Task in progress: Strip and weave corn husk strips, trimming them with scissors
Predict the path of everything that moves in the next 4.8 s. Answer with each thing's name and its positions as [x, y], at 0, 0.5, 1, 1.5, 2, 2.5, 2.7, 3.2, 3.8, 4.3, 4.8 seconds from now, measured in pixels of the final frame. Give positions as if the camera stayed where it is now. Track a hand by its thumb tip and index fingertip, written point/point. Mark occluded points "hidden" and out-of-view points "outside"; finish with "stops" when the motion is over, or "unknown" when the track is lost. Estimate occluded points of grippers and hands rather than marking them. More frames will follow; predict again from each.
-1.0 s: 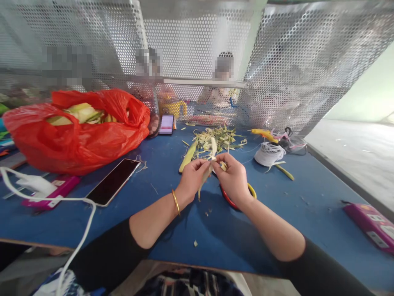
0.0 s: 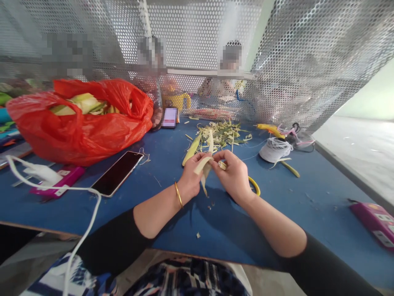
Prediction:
bunch of corn husk strips: [207, 162] [207, 166] [211, 165] [210, 170] [236, 160] [218, 164] [219, 161] [226, 153] [236, 146] [205, 158] [203, 161]
left hand: [215, 154]/[209, 158] [215, 149]/[207, 159] [215, 150]/[210, 162] [200, 142]/[197, 156] [198, 145]/[197, 154] [213, 157]/[216, 160] [216, 157]/[217, 162] [215, 160]/[211, 164] [216, 148]/[219, 151] [204, 149]/[209, 146] [205, 148]/[208, 149]
right hand: [212, 162]/[213, 163] [211, 165]/[210, 166] [214, 164]/[212, 165] [213, 169]/[213, 175] [227, 154]/[233, 164] [211, 161]/[220, 165] [210, 161]/[215, 160] [227, 145]/[237, 151] [236, 141]/[242, 148] [215, 157]/[214, 161] [210, 164]/[209, 167]

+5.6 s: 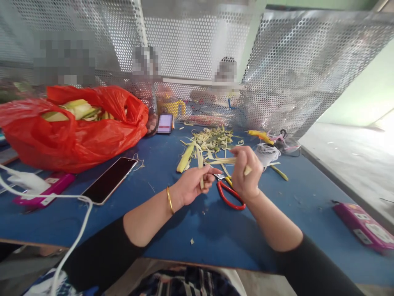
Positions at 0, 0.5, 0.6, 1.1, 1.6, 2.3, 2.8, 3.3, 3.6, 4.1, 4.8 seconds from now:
bunch of corn husk strips: [202, 164] [188, 155] [189, 154] [195, 156] [196, 158] [192, 157] [194, 158] [193, 159] [193, 158] [217, 160] [222, 160]
left hand: [213, 164]/[217, 172] [191, 149]/[195, 150] [192, 147]/[195, 150] [199, 150]/[207, 152] [204, 154]/[207, 159] [198, 153]/[201, 154] [199, 155]/[205, 156] [199, 155]/[202, 157] [202, 156]/[203, 160] [221, 173]/[210, 180] [218, 165]/[212, 177]
right hand: [242, 151]/[227, 155] [202, 176]/[200, 164] [202, 163]/[202, 169] [198, 170]/[207, 176] [199, 171]/[205, 180] [201, 171]/[208, 181] [204, 174]/[205, 181] [201, 176]/[204, 179] [210, 160]/[213, 167] [205, 167]/[210, 172] [213, 161]/[218, 161]

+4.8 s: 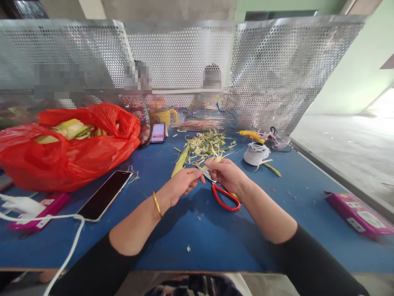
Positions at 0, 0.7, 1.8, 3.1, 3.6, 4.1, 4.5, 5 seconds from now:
bunch of corn husk strips: [211, 164] [202, 166] [199, 171] [186, 179] [190, 178] [187, 176] [180, 172] [188, 177]
left hand: [207, 169]/[203, 182] [198, 174]/[187, 183] unknown
right hand: [202, 166]/[208, 166] [206, 159]/[212, 159] [197, 166]/[203, 168] [181, 178]/[183, 190] [182, 189]/[185, 188] [179, 187]/[186, 192] [184, 202]/[193, 202] [197, 163]/[203, 168]

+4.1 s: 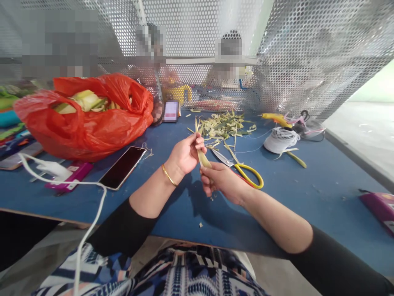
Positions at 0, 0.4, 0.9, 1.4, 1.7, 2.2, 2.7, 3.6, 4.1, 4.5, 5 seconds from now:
bunch of corn husk strips: [203, 157] [196, 152] [204, 159] [201, 164] [201, 165] [201, 168] [203, 179] [201, 171] [201, 170] [196, 167] [196, 165]
red and yellow handled scissors: [238, 169] [238, 169] [238, 169] [238, 169] [238, 169] [238, 169] [238, 169] [266, 191] [265, 178] [246, 183] [238, 192]
white thread spool: [281, 141] [281, 141] [281, 141] [281, 141] [281, 141] [281, 141] [271, 138] [266, 137] stops
left hand: [198, 135]/[199, 136] [206, 136]/[210, 143] [220, 150]/[218, 162] [213, 149]/[214, 155] [213, 150]/[214, 156] [215, 154]/[214, 158] [224, 165]/[221, 169] [211, 155]/[211, 156] [211, 155]/[212, 156] [206, 148]/[207, 150] [209, 146]/[211, 150]
right hand: [194, 168]/[201, 174] [200, 183]/[209, 184] [217, 144]/[221, 150] [244, 153]/[244, 152] [244, 150]/[243, 152] [238, 158]/[234, 159] [210, 182]/[208, 187] [256, 197]/[252, 183] [253, 171]/[252, 181] [234, 181]/[238, 179] [235, 165]/[238, 165]

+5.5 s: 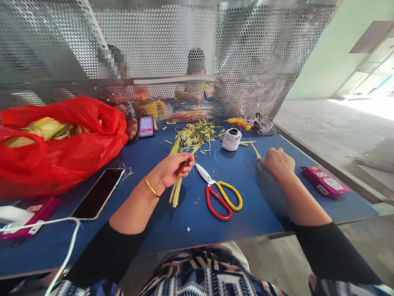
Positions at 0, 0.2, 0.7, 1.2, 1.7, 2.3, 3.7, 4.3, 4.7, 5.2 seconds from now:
bunch of corn husk strips: [181, 174] [182, 175] [179, 175] [181, 172] [185, 172] [188, 169] [185, 174] [186, 164] [193, 164] [189, 172]
left hand: [194, 156]/[192, 161] [198, 156]/[194, 162] [196, 158]/[194, 165] [194, 156]/[194, 164] [200, 159]/[199, 168] [202, 159]/[200, 168] [197, 160]/[198, 165] [192, 161]/[195, 167] [197, 163]/[200, 170] [198, 170]/[199, 176]
right hand: [257, 156]/[258, 156] [214, 155]/[213, 153] [193, 167]/[197, 168] [205, 148]/[204, 150] [195, 155]/[199, 159] [196, 154]/[199, 159] [204, 153]/[209, 159] [204, 152]/[205, 158] [199, 155]/[206, 160] [200, 159]/[205, 165]

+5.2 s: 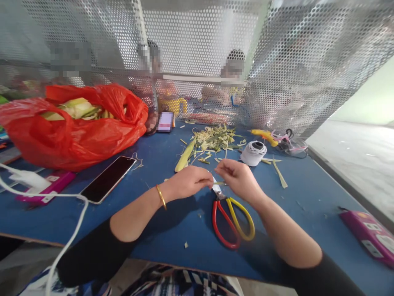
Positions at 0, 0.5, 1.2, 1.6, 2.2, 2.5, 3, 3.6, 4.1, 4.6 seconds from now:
bunch of corn husk strips: [200, 181] [194, 168] [197, 168] [190, 176] [194, 170] [190, 172] [203, 170] [193, 171] [192, 184] [187, 196]
left hand: [210, 182]/[210, 189] [205, 164]/[205, 171] [207, 165]/[208, 170] [207, 175]/[206, 182] [207, 166]/[209, 171] [205, 167]/[207, 174] [208, 168]/[211, 174] [208, 170]/[207, 174] [206, 168]/[211, 177] [204, 179]/[202, 182]
right hand: [214, 170]/[219, 178] [209, 174]/[214, 184] [208, 171]/[211, 178] [214, 173]/[214, 182] [206, 169]/[209, 178] [211, 170]/[214, 180] [208, 174]/[212, 179] [214, 169]/[211, 171] [214, 170]/[206, 173] [212, 177]/[201, 176]

